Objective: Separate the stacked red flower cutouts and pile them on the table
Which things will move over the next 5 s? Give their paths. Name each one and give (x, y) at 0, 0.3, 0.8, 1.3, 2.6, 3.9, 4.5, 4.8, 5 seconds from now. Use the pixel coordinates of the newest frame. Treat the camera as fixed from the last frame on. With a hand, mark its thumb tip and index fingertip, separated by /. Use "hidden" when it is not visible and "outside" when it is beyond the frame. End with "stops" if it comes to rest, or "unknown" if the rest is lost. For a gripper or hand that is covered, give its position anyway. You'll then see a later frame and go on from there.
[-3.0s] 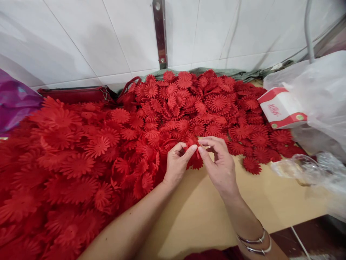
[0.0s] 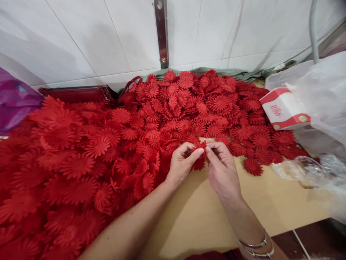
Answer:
small white tissue wad: hidden hidden hidden hidden hidden hidden (214, 149) (201, 130) (186, 134)
left hand: (204, 150)/(197, 155) (197, 149)/(191, 143) (198, 148)/(196, 142) (195, 146)/(190, 153) (191, 140)/(188, 146) (192, 140)/(187, 142) (194, 140)/(191, 140) (191, 138)/(190, 140) (186, 138)/(190, 138)
right hand: (210, 147)/(208, 148) (220, 141)/(221, 141) (201, 148)/(209, 140) (199, 150)/(198, 145) (187, 141)/(185, 133) (192, 136)/(193, 141) (213, 146)/(214, 149) (202, 133)/(202, 135) (188, 139)/(186, 138)

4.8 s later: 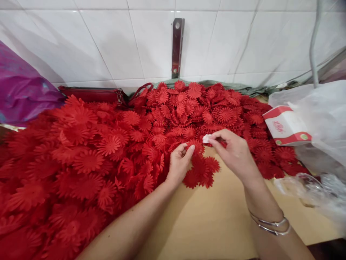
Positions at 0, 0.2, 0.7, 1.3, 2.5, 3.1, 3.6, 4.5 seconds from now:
small white tissue wad: (207, 139) (192, 141) (192, 145) (212, 153) hidden hidden hidden hidden
left hand: (197, 146)/(195, 147) (192, 145)/(195, 145) (193, 146)/(195, 146) (182, 140)/(194, 144) (189, 143)/(198, 153) (200, 150)/(199, 152) stops
right hand: (208, 142)/(207, 143) (194, 146)/(191, 145) (196, 147)/(194, 149) (212, 144)/(211, 144) (198, 148)/(198, 146) (199, 147)/(197, 147) (201, 145)/(201, 148) (200, 145)/(202, 137)

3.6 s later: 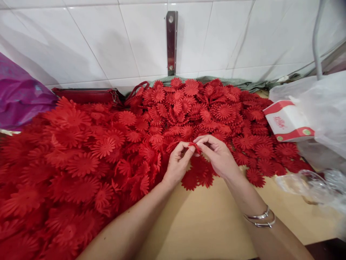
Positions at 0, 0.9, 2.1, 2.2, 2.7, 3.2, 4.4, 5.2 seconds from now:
left hand: (196, 148)/(196, 151) (197, 147)/(193, 151) (197, 149)/(196, 151) (197, 148)/(196, 151) (197, 148)/(195, 150) (177, 141)/(184, 154) (215, 175)/(213, 155) (179, 174)/(183, 168)
right hand: (198, 144)/(199, 147) (197, 144)/(199, 135) (198, 147)/(197, 148) (199, 146)/(198, 148) (202, 140)/(201, 141) (211, 137)/(209, 128) (208, 148)/(207, 149) (229, 154)/(229, 153)

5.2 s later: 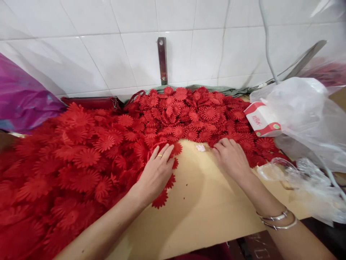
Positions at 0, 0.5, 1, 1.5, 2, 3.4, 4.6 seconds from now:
small white tissue wad: (201, 147) (201, 147) (201, 147) (201, 147) hidden (180, 169) (188, 157)
stack of red flower cutouts: hidden (193, 164) (185, 169) (186, 164) (179, 162) (179, 162) (181, 160)
left hand: (171, 167)/(174, 163) (193, 166)/(202, 163) (187, 164)/(191, 160) (185, 161)/(188, 163) (172, 154)/(188, 153) (171, 155)/(185, 154) (183, 161)/(178, 152)
right hand: (215, 149)/(216, 149) (200, 175)/(197, 170) (206, 183)/(200, 177) (200, 148)/(198, 147) (182, 168)/(179, 169) (184, 169)/(180, 167) (188, 159)/(187, 157)

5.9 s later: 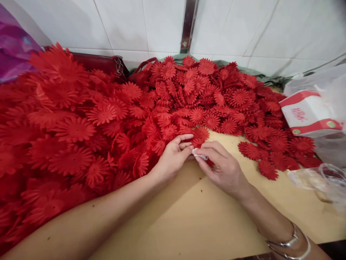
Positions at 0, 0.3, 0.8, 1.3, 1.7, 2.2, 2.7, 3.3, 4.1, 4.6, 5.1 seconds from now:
small white tissue wad: (196, 153) (210, 142) (211, 144) (235, 146) stops
stack of red flower cutouts: (194, 145) (201, 149) (201, 149) (201, 145) (203, 146) (203, 149) (203, 152) (204, 151) stops
left hand: (197, 147)/(194, 137) (199, 148)/(197, 139) (200, 148)/(197, 138) (197, 145)/(194, 135) (201, 148)/(198, 138) (202, 149)/(198, 140) (208, 156)/(207, 149) (208, 153)/(205, 150) (210, 156)/(207, 152) stops
right hand: (201, 156)/(195, 152) (210, 148)/(206, 144) (214, 149)/(209, 144) (226, 146)/(224, 144) (211, 150)/(213, 135) (205, 154)/(205, 147) (209, 153)/(207, 151) (204, 157)/(206, 147) (211, 156)/(205, 153) (210, 156)/(206, 157) (210, 154)/(206, 157)

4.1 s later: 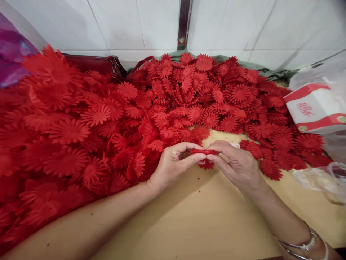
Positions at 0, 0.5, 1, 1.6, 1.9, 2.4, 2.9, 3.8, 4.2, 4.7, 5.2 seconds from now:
stack of red flower cutouts: (204, 152) (203, 152) (204, 151) (202, 149) (202, 143) (201, 147) (201, 148) (202, 149) (197, 147) (198, 144) (178, 125)
left hand: (207, 156)/(204, 152) (206, 155)/(204, 151) (207, 155)/(204, 151) (205, 155)/(200, 146) (204, 153)/(196, 140) (206, 152)/(205, 155) (208, 154)/(202, 156) (208, 156)/(201, 155) (204, 151)/(199, 150) (202, 150)/(198, 148) (190, 141)/(182, 131)
right hand: (209, 156)/(203, 153) (207, 156)/(203, 157) (208, 154)/(204, 157) (208, 155)/(206, 144) (211, 151)/(210, 145) (207, 152)/(204, 146) (208, 152)/(205, 151) (210, 150)/(209, 152) (220, 143)/(219, 137) (232, 133)/(231, 131) (230, 134)/(228, 130)

